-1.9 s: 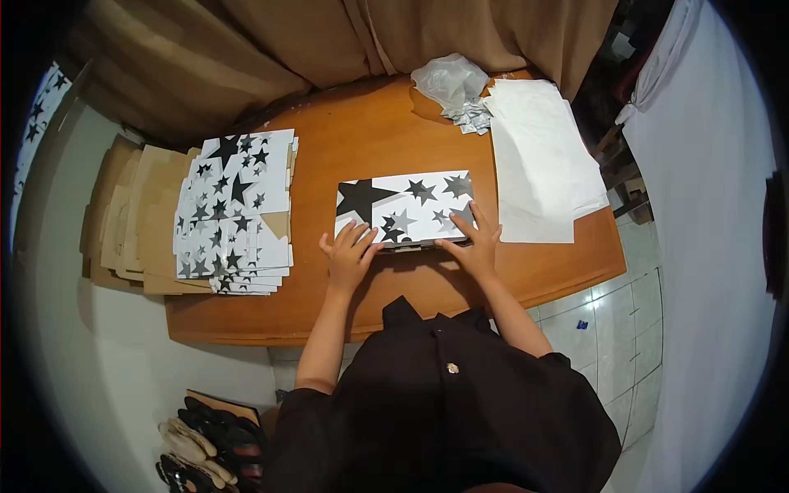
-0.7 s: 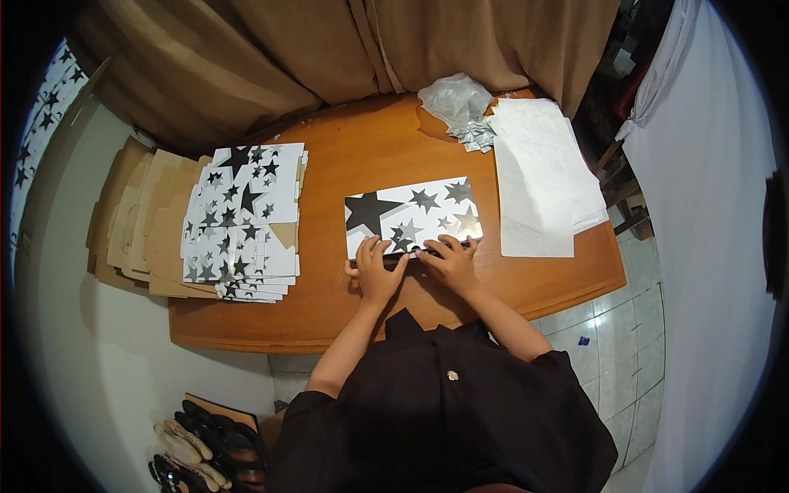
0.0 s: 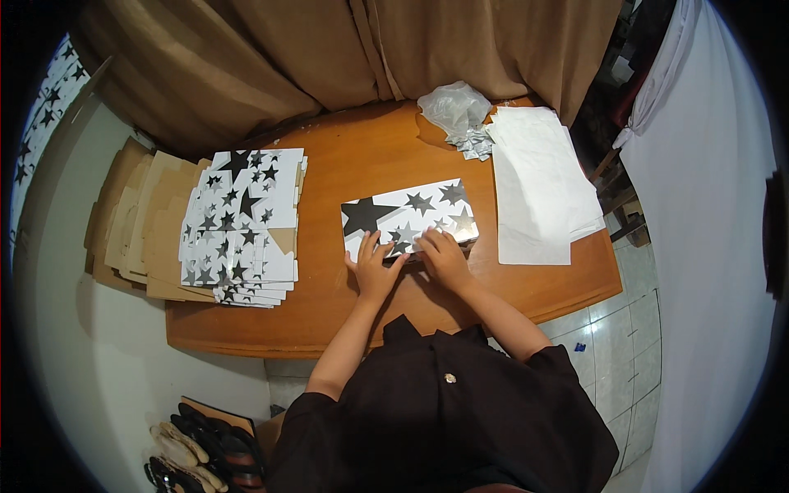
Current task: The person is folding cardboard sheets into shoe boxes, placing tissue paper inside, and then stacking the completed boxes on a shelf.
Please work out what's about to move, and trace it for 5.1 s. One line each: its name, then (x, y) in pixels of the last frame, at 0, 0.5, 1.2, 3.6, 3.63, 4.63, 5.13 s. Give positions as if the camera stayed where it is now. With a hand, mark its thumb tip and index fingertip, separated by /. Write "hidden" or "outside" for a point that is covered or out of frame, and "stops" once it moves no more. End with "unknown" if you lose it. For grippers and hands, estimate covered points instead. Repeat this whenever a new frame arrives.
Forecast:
star-patterned shoe box: (408, 222) (411, 223) (386, 239) hidden hidden hidden hidden
left hand: (406, 257)/(391, 245) (399, 262)/(395, 245) (403, 288)/(372, 270) unknown
right hand: (421, 254)/(419, 244) (419, 258)/(420, 248) (435, 264)/(440, 243) unknown

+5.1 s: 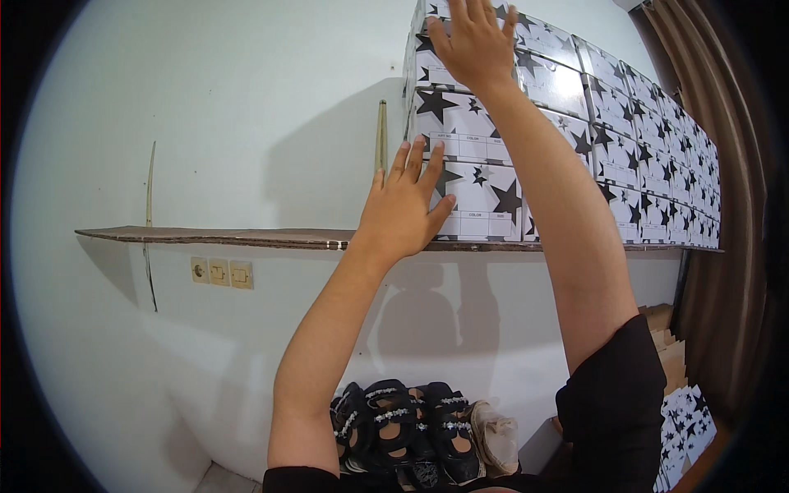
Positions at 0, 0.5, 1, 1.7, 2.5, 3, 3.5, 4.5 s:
left hand: (448, 198)/(436, 148) (451, 199)/(444, 146) (509, 438)/(529, 425) outside outside/(663, 479) outside/(659, 485) (678, 452)/(678, 452) (665, 433)/(673, 430)
right hand: (423, 30)/outside (473, 80)/(477, 51) (603, 394)/(611, 375) outside/(660, 489) outside unknown

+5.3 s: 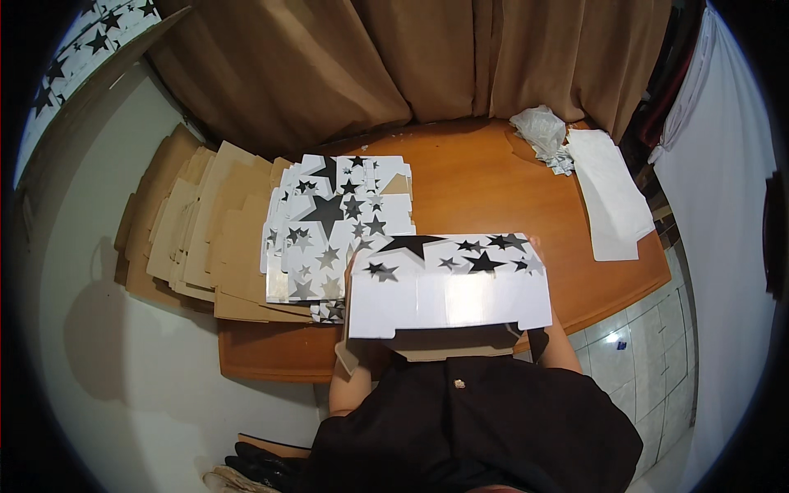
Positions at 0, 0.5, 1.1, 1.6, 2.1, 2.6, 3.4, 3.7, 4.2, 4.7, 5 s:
star-patterned shoe box: (446, 293) (487, 267) (481, 266) (488, 266) (490, 270) (480, 278) (483, 275) (488, 280) (480, 270) stops
left hand: (384, 339)/(373, 327) (395, 242)/(413, 237) (393, 250)/(395, 239) (395, 263)/(380, 249) (479, 307)/(481, 275) (478, 325)/(485, 290) (475, 260)/(468, 223) (467, 272)/(471, 243) (444, 271)/(452, 256) (448, 277)/(419, 237) (443, 274)/(418, 240)
right hand: (520, 262)/(515, 259) (547, 253)/(544, 250) (579, 258)/(577, 250) (551, 275)/(560, 262) (571, 270)/(559, 259) (532, 282)/(543, 264) (532, 285)/(552, 260) (556, 277)/(559, 265) (523, 287)/(525, 280) (538, 281)/(541, 265) (549, 302)/(551, 278)

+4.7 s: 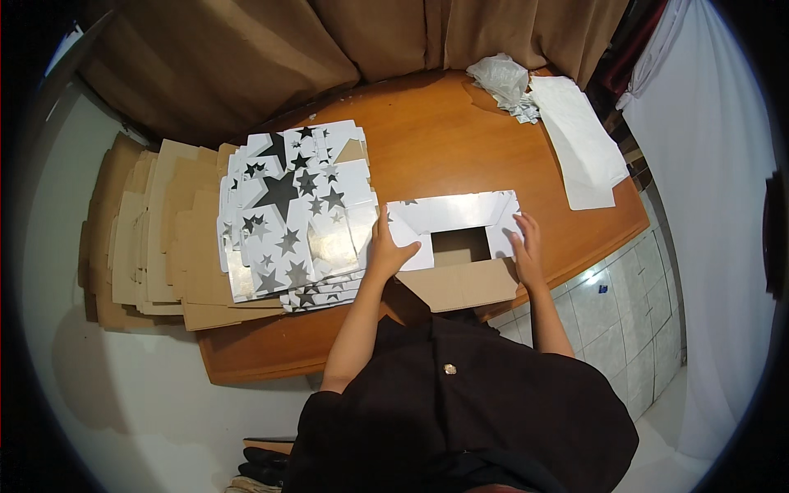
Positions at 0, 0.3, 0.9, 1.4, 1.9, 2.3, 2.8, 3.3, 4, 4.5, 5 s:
star-patterned shoe box: (454, 244) (453, 243) (453, 233) (454, 233) (453, 230) (448, 231) (451, 226) (448, 185) (506, 212) (498, 211) (483, 193)
left hand: (418, 244)/(381, 206) (412, 242)/(380, 208) (411, 250)/(380, 224) (408, 250)/(381, 227) (400, 257)/(389, 247) (403, 255)/(395, 249) (398, 250)/(381, 254) (476, 197)/(462, 184) (523, 252)/(525, 228) (499, 255)/(494, 236) (509, 240)/(496, 236)
right hand: (515, 237)/(516, 220) (530, 260)/(528, 232) (515, 220)/(524, 209) (475, 258)/(481, 246) (475, 255)/(473, 246) (475, 256)/(473, 247) (519, 237)/(520, 211) (506, 227)/(490, 220) (560, 184)/(567, 163) (559, 195)/(558, 178) (543, 235)/(540, 227)

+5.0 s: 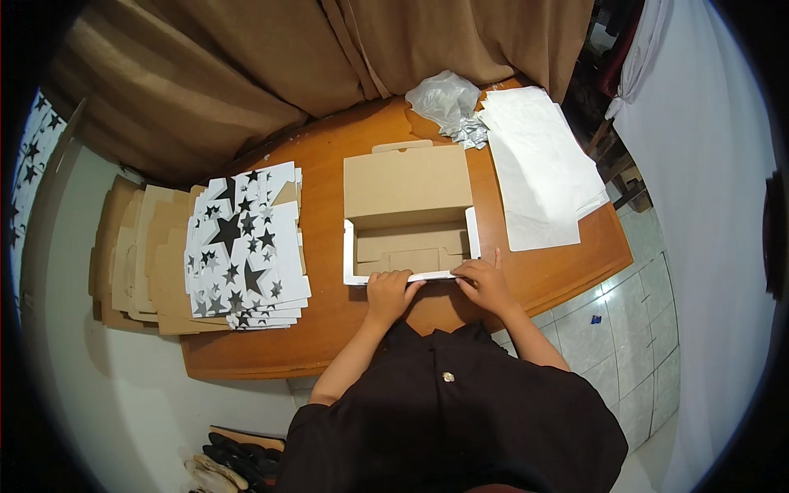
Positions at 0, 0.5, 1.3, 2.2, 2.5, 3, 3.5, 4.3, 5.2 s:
white tissue paper sheet: (534, 186) (528, 198) (514, 201) (462, 223) (422, 219) (414, 229) (417, 238) (421, 266) (415, 253)
left hand: (422, 286)/(408, 280) (415, 280)/(412, 266) (438, 260)/(440, 254) (464, 211)/(463, 193) (389, 219)/(377, 202) (417, 242)/(423, 218) (426, 268)/(447, 250) (439, 263)/(451, 247) (404, 269)/(406, 268)
right hand: (461, 282)/(460, 273) (503, 267)/(507, 255) (498, 262)/(502, 261) (494, 268)/(489, 264) (476, 256)/(477, 237) (442, 271)/(441, 253) (468, 251)/(470, 233) (475, 150)/(479, 141) (487, 156)/(494, 150)

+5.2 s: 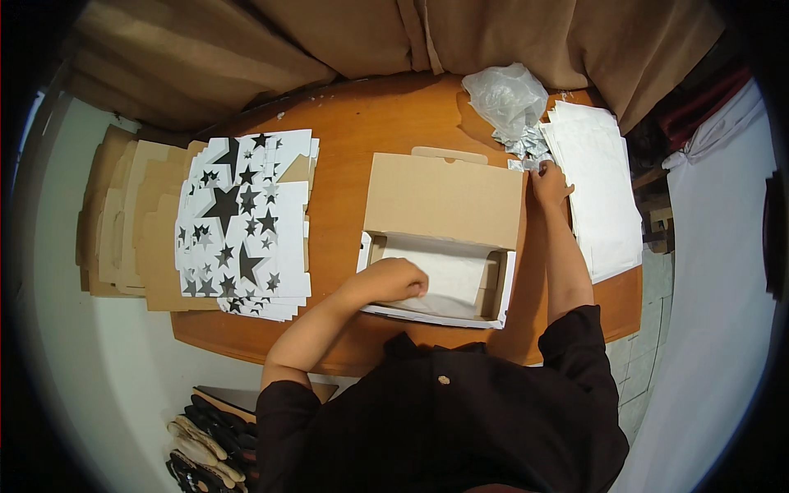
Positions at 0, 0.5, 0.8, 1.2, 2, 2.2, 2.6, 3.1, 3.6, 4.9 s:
star-patterned shoe box: (439, 253) (439, 253) (439, 253) (439, 253) (434, 262) (435, 275) (433, 270) (434, 267) (434, 265) (438, 249)
small silica gel packet: (538, 166) (543, 176) (480, 253) (424, 295) (424, 295) (424, 295) hidden hidden hidden hidden
left hand: (419, 295)/(420, 293) (432, 244)/(442, 234) (423, 291)/(426, 289) (390, 301)/(389, 294) (408, 308)/(423, 300) (410, 308)/(427, 306) (415, 324)/(427, 319) (399, 297)/(394, 284) (403, 303)/(400, 290) (412, 294)/(411, 280)
right hand: (534, 171)/(543, 166) (539, 180)/(539, 182) (500, 251)/(503, 246) (446, 283)/(449, 262) (519, 236)/(542, 209) (494, 277)/(525, 248) (471, 307)/(517, 272) (464, 309)/(486, 291) (470, 309)/(484, 291) (449, 300)/(443, 296)

